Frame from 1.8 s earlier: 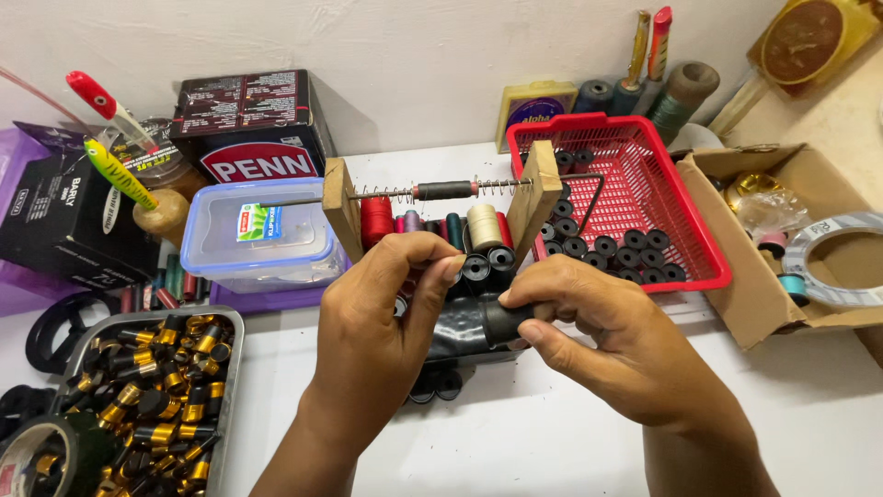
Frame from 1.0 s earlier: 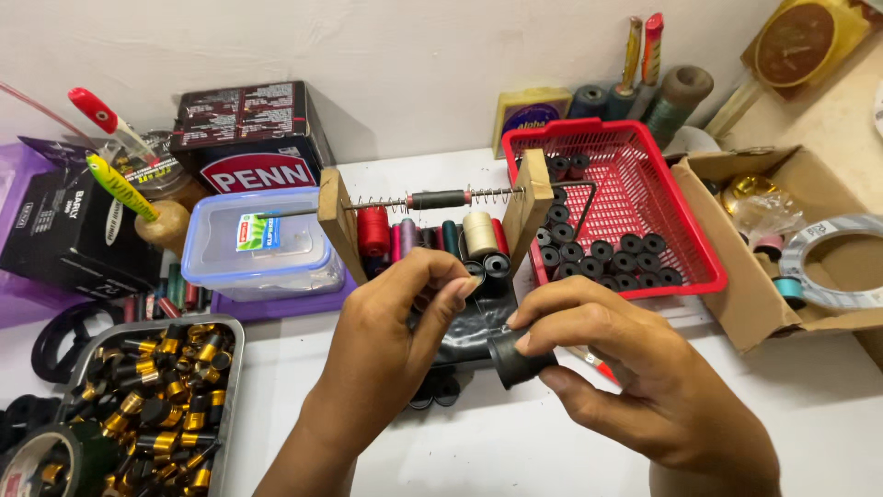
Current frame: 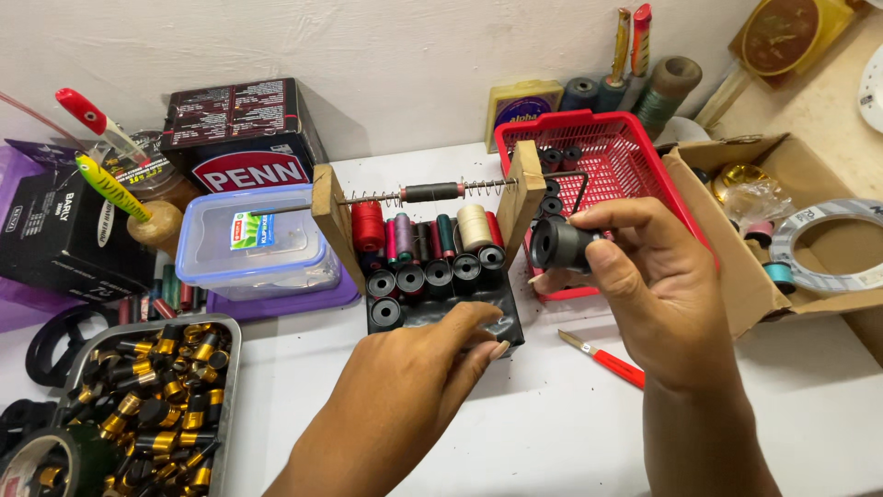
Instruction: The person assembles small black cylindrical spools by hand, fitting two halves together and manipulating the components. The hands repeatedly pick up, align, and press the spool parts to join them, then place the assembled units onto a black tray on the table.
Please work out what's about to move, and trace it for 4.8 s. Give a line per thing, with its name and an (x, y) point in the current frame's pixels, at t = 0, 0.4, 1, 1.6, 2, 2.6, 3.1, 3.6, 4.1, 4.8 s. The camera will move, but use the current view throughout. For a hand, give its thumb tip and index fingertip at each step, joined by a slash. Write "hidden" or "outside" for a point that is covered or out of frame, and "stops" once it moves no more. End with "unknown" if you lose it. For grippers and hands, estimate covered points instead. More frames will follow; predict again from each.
black cylindrical spool: (563, 244) (531, 252) (505, 279) (501, 295) (499, 302) (499, 314) (503, 314) (538, 274) (521, 263) (519, 255)
left hand: (494, 352)/(494, 324) (491, 363)/(487, 356) (474, 332)/(474, 328) (456, 319)/(455, 315) (449, 298)/(449, 300) (452, 282)/(452, 282) (464, 273)/(463, 274) (489, 292)/(491, 293) (497, 302)/(501, 253) (482, 325)/(478, 285)
right hand: (597, 249)/(579, 227) (552, 256)/(540, 235) (523, 288)/(512, 264) (521, 305)/(504, 279) (520, 311)/(504, 287) (520, 319)/(502, 294) (531, 321)/(509, 290) (566, 294)/(567, 255) (522, 296)/(537, 215) (511, 283)/(518, 233)

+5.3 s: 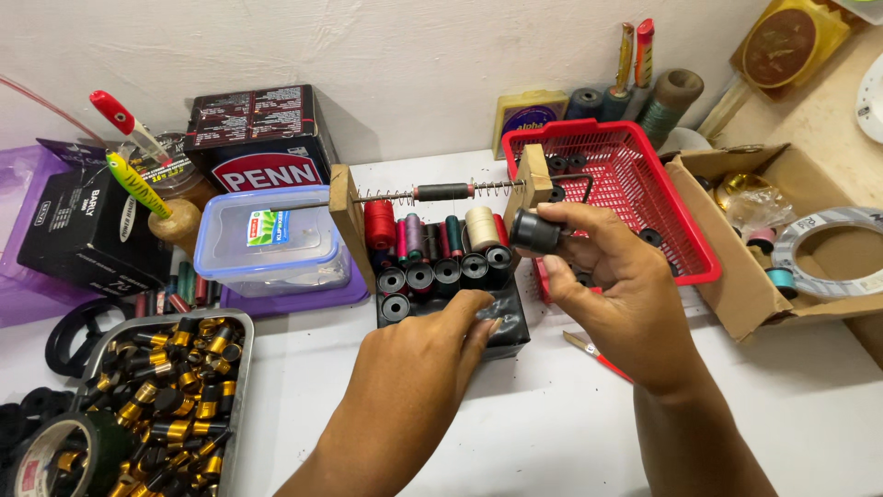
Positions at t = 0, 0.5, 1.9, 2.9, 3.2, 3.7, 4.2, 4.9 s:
black cylindrical spool: (537, 233) (542, 230) (529, 314) (527, 259) (536, 247) (543, 247) (517, 342) (526, 267)
left hand: (487, 329)/(482, 311) (486, 325)/(477, 325) (470, 298)/(469, 297) (449, 324)/(452, 319) (464, 324)/(458, 328) (478, 307)/(470, 309) (462, 286)/(461, 280) (479, 332)/(470, 332)
right hand: (544, 264)/(542, 215) (558, 253)/(559, 197) (565, 320)/(533, 290) (542, 292)/(539, 247) (547, 280)/(553, 239) (561, 274)/(568, 234) (549, 358)/(529, 316) (543, 301)/(542, 256)

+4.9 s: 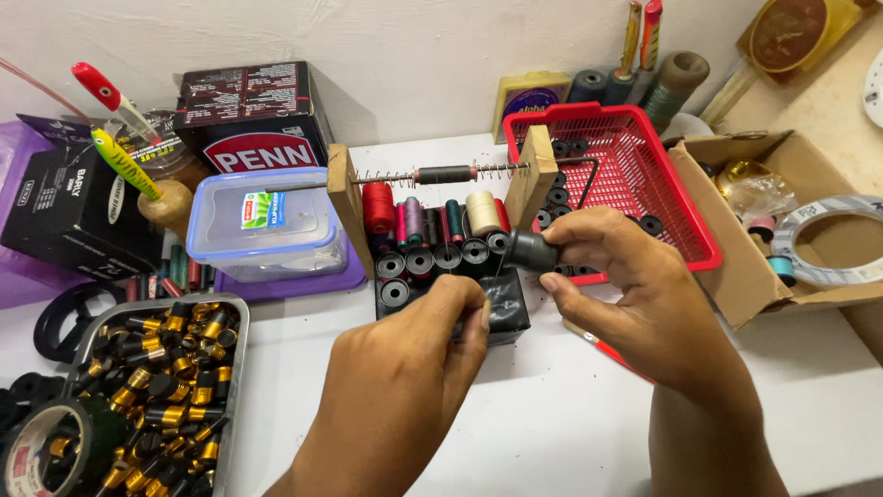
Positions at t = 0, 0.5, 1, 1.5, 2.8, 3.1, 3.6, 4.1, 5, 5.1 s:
black cylindrical spool: (531, 251) (538, 241) (560, 220) (563, 222) (519, 286) (531, 260) (546, 242) stops
left hand: (483, 318)/(474, 318) (476, 312)/(470, 311) (495, 312)/(485, 313) (502, 308)/(495, 305) (464, 298)/(466, 295) (480, 313)/(476, 313) (483, 309)/(476, 313) (494, 305)/(484, 304) (499, 300)/(489, 297) (498, 299)/(491, 296)
right hand: (548, 287)/(549, 241) (553, 271)/(552, 237) (579, 250)/(586, 207) (570, 257)/(587, 208) (536, 317)/(529, 278) (545, 296)/(547, 251) (561, 282)/(568, 232) (564, 280)/(568, 226) (577, 247)/(561, 230) (576, 251)/(560, 237)

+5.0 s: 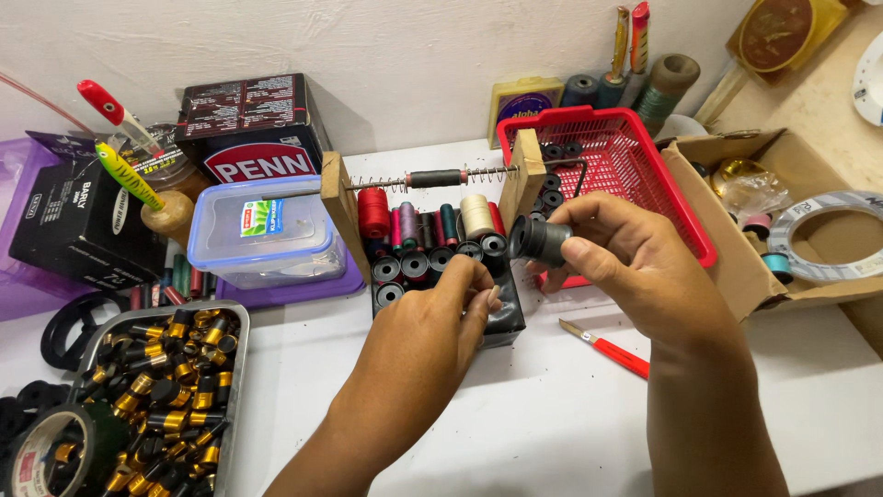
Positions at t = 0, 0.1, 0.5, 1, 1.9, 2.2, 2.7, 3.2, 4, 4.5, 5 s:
black cylindrical spool: (541, 242) (540, 246) (535, 265) (511, 317) (520, 259) (524, 255) (524, 257) (535, 254) (527, 257) (523, 263) (528, 254)
left hand: (491, 301)/(482, 298) (490, 300)/(483, 297) (486, 291)/(480, 285) (446, 262)/(438, 255) (473, 308)/(467, 312) (473, 311)/(464, 314) (486, 310)/(477, 305) (513, 316)/(490, 231) (512, 287)/(510, 263) (510, 290)/(516, 271) (496, 317)/(498, 273)
right hand: (564, 246)/(550, 231) (564, 250)/(548, 237) (565, 270)/(544, 255) (535, 339)/(522, 305) (531, 295)/(537, 247) (537, 289)/(539, 242) (539, 291)/(542, 245) (562, 270)/(553, 239) (535, 288)/(528, 240) (526, 288)/(512, 249) (529, 277)/(515, 235)

